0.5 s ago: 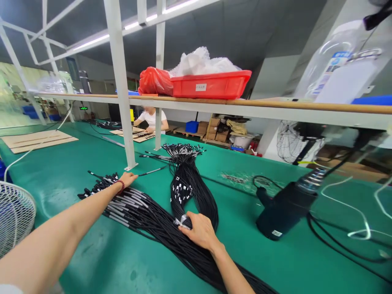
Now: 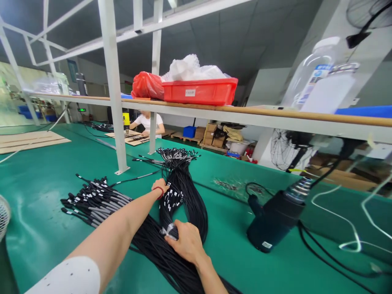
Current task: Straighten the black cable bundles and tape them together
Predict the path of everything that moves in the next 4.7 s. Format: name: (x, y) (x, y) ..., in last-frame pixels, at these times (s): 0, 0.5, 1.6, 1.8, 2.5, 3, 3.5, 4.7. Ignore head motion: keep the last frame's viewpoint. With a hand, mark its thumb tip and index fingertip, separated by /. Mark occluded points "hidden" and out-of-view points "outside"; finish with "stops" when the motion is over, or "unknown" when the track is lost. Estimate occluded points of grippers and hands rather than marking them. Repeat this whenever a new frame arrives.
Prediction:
left hand: (168, 187)/(165, 185) (168, 187)/(166, 185) (162, 196)/(160, 194) stops

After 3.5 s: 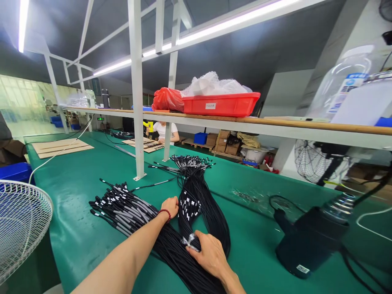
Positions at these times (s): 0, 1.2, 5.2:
left hand: (180, 207)/(177, 203) (179, 206)/(177, 202) (158, 193)/(156, 194)

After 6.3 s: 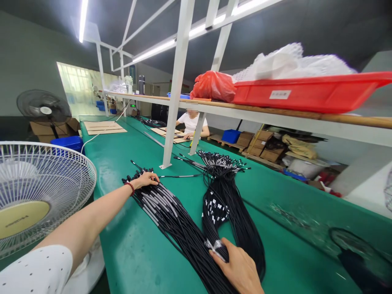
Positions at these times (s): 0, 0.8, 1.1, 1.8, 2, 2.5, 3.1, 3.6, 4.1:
short black cable with grey sleeve: (178, 176) (178, 176) (178, 176) (178, 176) (178, 176) (178, 176) (178, 176) (185, 177) (199, 161)
right hand: (215, 249)/(219, 240) (216, 249)/(219, 241) (215, 248)/(219, 240) (215, 249)/(219, 241) (215, 249)/(220, 240) (214, 249)/(219, 243) (214, 249)/(219, 249) stops

